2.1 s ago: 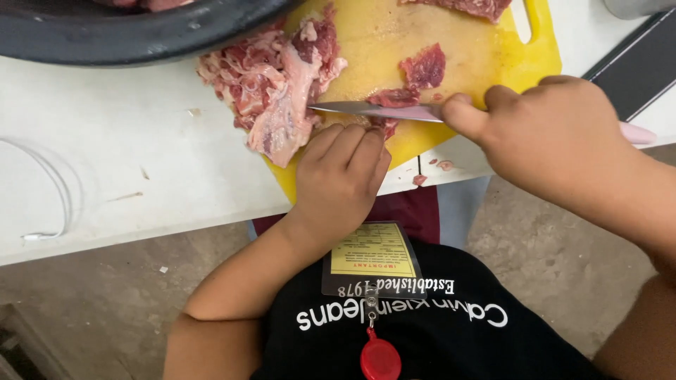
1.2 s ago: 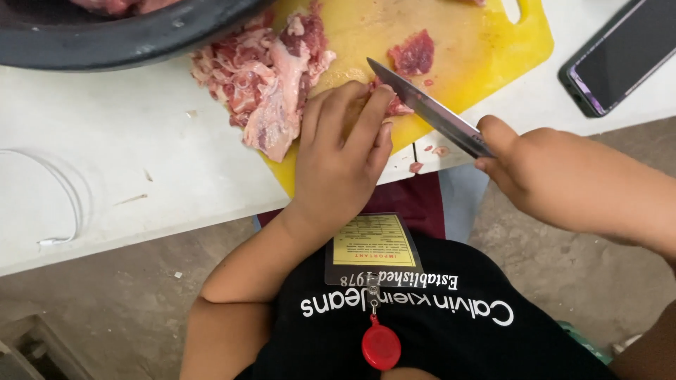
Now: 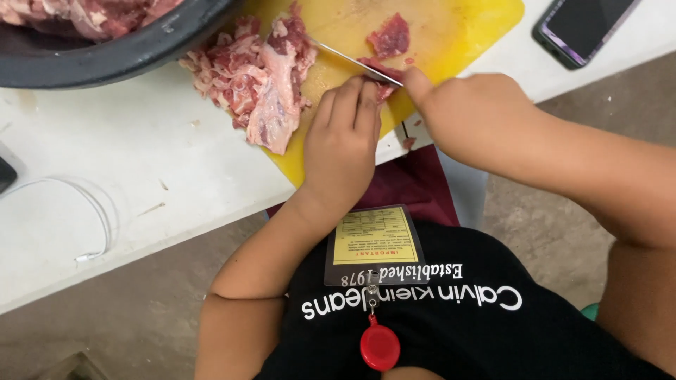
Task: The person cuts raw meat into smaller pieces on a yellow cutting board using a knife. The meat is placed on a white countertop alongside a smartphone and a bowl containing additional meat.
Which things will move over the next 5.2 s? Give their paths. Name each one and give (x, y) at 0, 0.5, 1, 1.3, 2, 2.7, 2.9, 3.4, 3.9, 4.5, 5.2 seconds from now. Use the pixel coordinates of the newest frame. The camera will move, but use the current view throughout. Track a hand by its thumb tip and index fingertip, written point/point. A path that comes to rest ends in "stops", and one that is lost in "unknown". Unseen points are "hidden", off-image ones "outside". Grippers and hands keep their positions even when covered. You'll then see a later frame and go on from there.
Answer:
knife with pink handle: (407, 87) (447, 98) (458, 86) (472, 119) (440, 137) (432, 145) (433, 142) (446, 140) (519, 159) (521, 141) (483, 158)
small strip of red meat with fat: (382, 79) (379, 88) (382, 105) (380, 119) (397, 102) (392, 90) (387, 89) (364, 94) (330, 133) (330, 133) hidden
small squarish piece of red meat: (389, 37) (389, 37) (389, 37) (389, 37) (389, 37) hidden hidden hidden hidden (386, 29) (362, 138)
left hand: (374, 100)/(369, 84) (365, 99)/(359, 88) (353, 107)/(356, 105) (347, 129)/(346, 109) (384, 105)/(385, 89) (388, 89)/(383, 88) (384, 86)/(380, 83) (356, 100)/(358, 93) (381, 79)/(400, 63) (386, 87)/(389, 58) (347, 158)/(356, 131)
right hand: (456, 113)/(427, 83) (439, 116)/(457, 119) (445, 81)/(439, 71) (465, 132)/(459, 109) (441, 142)/(448, 71) (436, 154)/(434, 80) (436, 152)/(430, 81) (453, 153)/(431, 79) (519, 164)/(533, 82) (522, 151)/(539, 78) (480, 172)/(486, 103)

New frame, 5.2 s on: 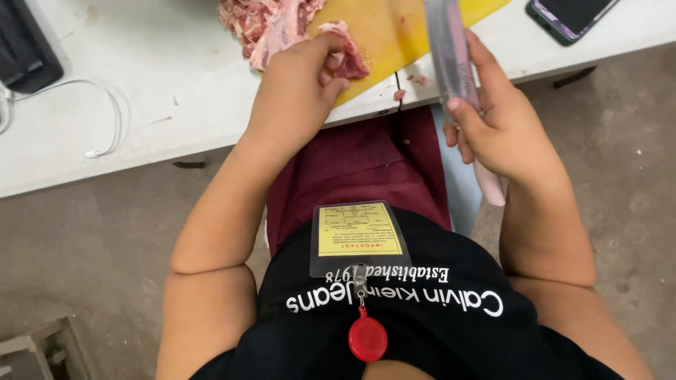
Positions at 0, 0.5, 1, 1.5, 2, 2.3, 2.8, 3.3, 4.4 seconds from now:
knife with pink handle: (459, 90) (450, 94) (451, 91) (462, 82) (442, 90) (418, 98) (391, 103) (391, 95) (384, 91)
small squarish piece of red meat: (346, 53) (375, 53) (397, 67) (372, 25) (364, 41) (362, 51) (363, 53) (369, 55) (353, 55)
left hand: (335, 86)/(345, 55) (350, 62)/(378, 45) (381, 72)/(388, 41) (349, 18)/(347, 10) (352, 60)/(356, 25) (357, 49)/(363, 47) (365, 51)/(361, 60) (358, 54)/(356, 62) (349, 62)/(347, 70)
right hand: (455, 103)/(465, 32) (445, 109)/(446, 40) (446, 111)/(447, 40) (458, 104)/(466, 36) (441, 112)/(444, 47) (418, 119)/(416, 59) (396, 127)/(401, 66) (409, 145)/(396, 70) (401, 127)/(387, 53)

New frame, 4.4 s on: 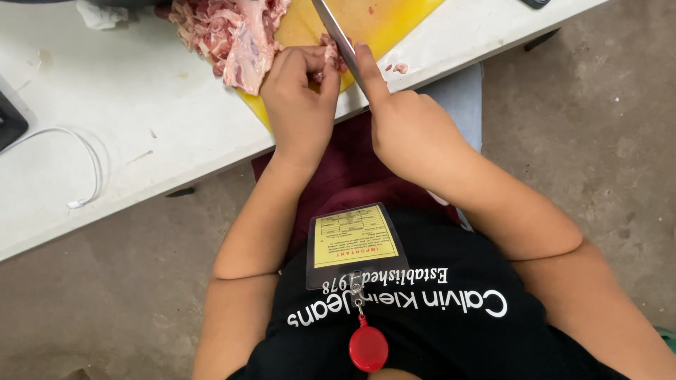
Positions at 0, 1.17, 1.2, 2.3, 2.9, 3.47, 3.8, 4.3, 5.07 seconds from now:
knife with pink handle: (365, 87) (368, 94) (367, 96) (354, 75) (374, 65) (353, 85) (343, 54) (365, 47) (411, 62)
small squarish piece of red meat: (331, 57) (330, 60) (329, 60) (324, 63) (327, 57) (317, 69) (313, 72) (278, 79) (322, 68)
left hand: (325, 63)/(325, 72) (327, 75)/(324, 56) (330, 74)/(324, 60) (320, 73)/(322, 75) (308, 74)/(310, 78) (310, 77)/(309, 83) (311, 90)/(307, 95) (269, 84)/(269, 89) (312, 65)/(309, 84)
right hand: (390, 120)/(362, 48) (382, 114)/(369, 46) (382, 117)/(368, 50) (390, 105)/(335, 32) (399, 90)/(347, 20) (381, 111)/(340, 40) (368, 90)/(325, 21) (369, 56)/outside (407, 76)/(408, 8)

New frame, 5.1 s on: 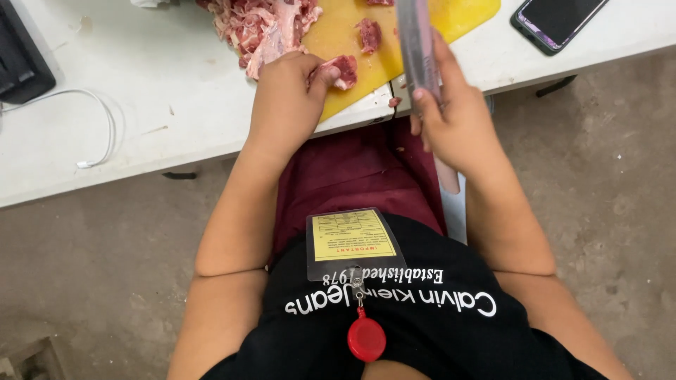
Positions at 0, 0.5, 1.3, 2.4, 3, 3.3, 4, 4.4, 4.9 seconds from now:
knife with pink handle: (425, 79) (366, 94) (364, 89) (360, 87) (382, 77) (367, 87) (376, 81) (416, 63) (440, 20)
small squarish piece of red meat: (340, 72) (343, 75) (335, 74) (340, 80) (346, 74) (341, 84) (282, 80) (225, 14) hidden
left hand: (331, 68)/(325, 85) (335, 71)/(337, 80) (322, 73)/(326, 86) (338, 84)/(335, 99) (333, 84)/(330, 97) (336, 91)/(337, 96) (263, 89)/(270, 79) (225, 26)/(230, 21) (245, 39)/(267, 20)
right hand: (419, 92)/(429, 29) (379, 117)/(366, 60) (386, 127)/(365, 72) (379, 117)/(354, 52) (393, 94)/(375, 28) (391, 117)/(355, 60) (378, 89)/(357, 38) (418, 72)/(408, 9) (434, 20)/outside

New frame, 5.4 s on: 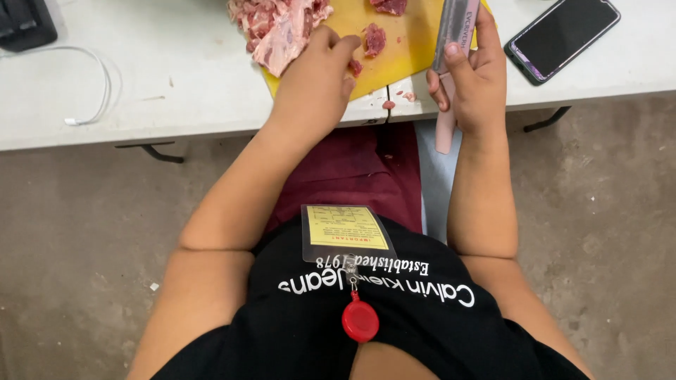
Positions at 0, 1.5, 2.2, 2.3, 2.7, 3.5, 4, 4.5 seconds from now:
knife with pink handle: (454, 42) (455, 42) (456, 47) (457, 46) (456, 47) (457, 52) stops
long fatty piece of meat: (287, 34) (299, 22) (315, 65) stops
left hand: (344, 79)/(355, 44) outside (280, 66)/(282, 51) (287, 86)/(285, 72) (279, 61)/(281, 56) (261, 46)/(276, 49) (270, 52)/(279, 45) (271, 55)/(277, 46)

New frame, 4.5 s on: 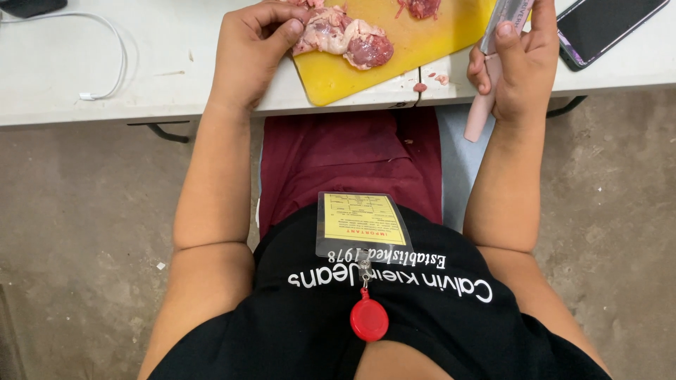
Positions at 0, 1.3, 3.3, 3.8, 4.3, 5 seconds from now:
knife with pink handle: (501, 32) (499, 36) (497, 34) (502, 34) (545, 12) (543, 14)
right hand: (501, 21)/outside (501, 23)/outside (500, 22)/outside (503, 22)/outside (543, 13)/outside (533, 32)/outside

